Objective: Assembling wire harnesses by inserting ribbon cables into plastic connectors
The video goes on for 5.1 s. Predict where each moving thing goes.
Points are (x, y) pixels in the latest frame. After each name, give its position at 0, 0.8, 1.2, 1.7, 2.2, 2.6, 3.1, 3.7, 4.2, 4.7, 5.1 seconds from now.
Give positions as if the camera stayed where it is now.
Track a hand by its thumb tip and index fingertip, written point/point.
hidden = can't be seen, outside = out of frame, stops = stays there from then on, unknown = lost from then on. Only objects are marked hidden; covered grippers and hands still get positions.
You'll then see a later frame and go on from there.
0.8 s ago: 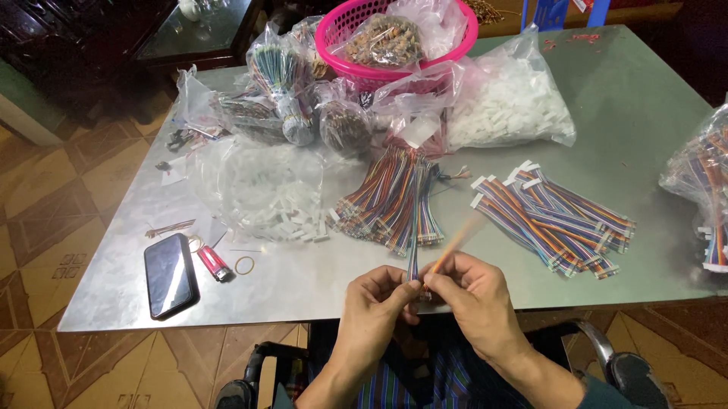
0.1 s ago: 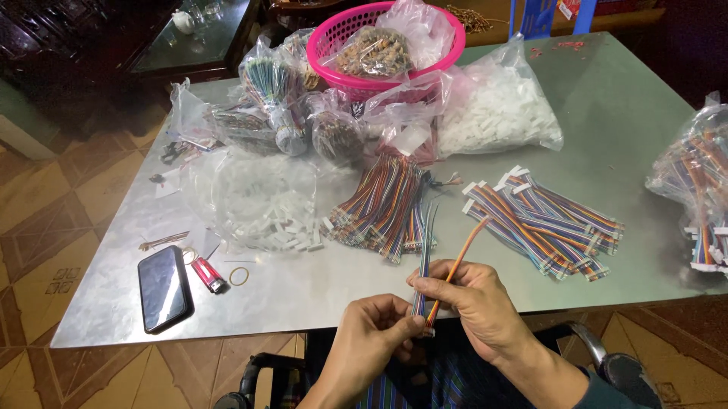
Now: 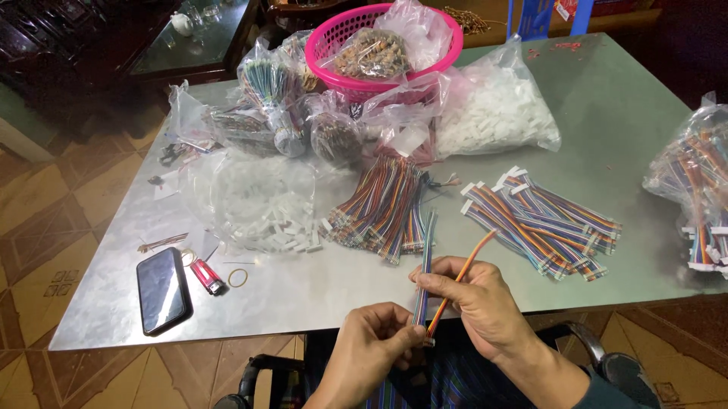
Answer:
multicolored ribbon cable: (428, 282) (430, 337) (440, 333) (455, 312) (458, 306) (445, 298) (447, 299) (459, 314) (461, 317) (450, 307) (443, 295)
white plastic connector: hidden hidden hidden hidden (376, 267) (401, 267) (404, 270) (409, 277) stops
left hand: (424, 327)/(420, 336) (420, 290)/(413, 287) (405, 279)/(403, 292) (314, 256)/(310, 248) (378, 270)/(378, 270) (398, 264)/(403, 258) (403, 268)/(408, 262) (405, 282)/(412, 265) stops
right hand: (419, 278)/(416, 276) (412, 291)/(426, 308) (410, 297)/(406, 304) (418, 279)/(419, 285) (419, 279)/(421, 286) (419, 282)/(424, 294) (419, 284)/(432, 299) (423, 287)/(430, 297) (421, 284)/(424, 298) (419, 280)/(423, 298) (415, 290)/(415, 302)

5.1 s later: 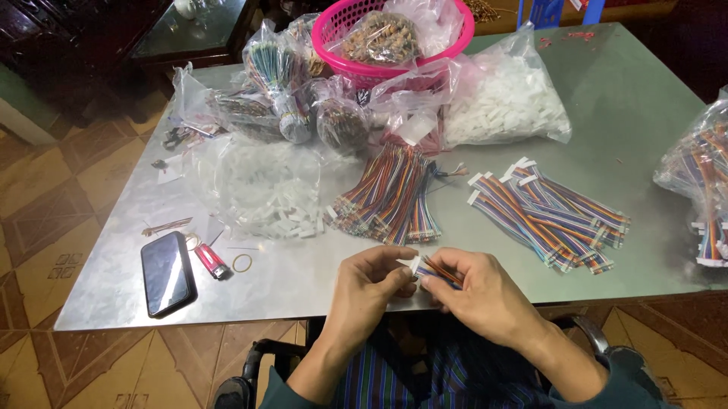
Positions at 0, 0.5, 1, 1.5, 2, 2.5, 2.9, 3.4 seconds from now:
multicolored ribbon cable: (449, 284) (437, 288) (431, 291) (449, 290) (418, 256) (432, 278) (444, 303) (451, 319)
white plastic connector: (414, 266) (416, 265) (418, 261) (428, 228) (401, 196) (422, 213) (417, 248) (408, 275)
left hand: (410, 271)/(418, 256) (413, 261)/(410, 284) (410, 260)/(412, 278) (419, 278)/(427, 273) (436, 303)/(424, 318) (447, 327)/(428, 337) (440, 321)/(415, 309) (418, 264)/(415, 272)
right hand: (421, 279)/(421, 290) (419, 276)/(413, 294) (419, 274)/(416, 279) (432, 239)/(432, 245) (422, 294)/(429, 300) (435, 272)/(440, 276) (435, 264)/(444, 276) (423, 275)/(424, 285)

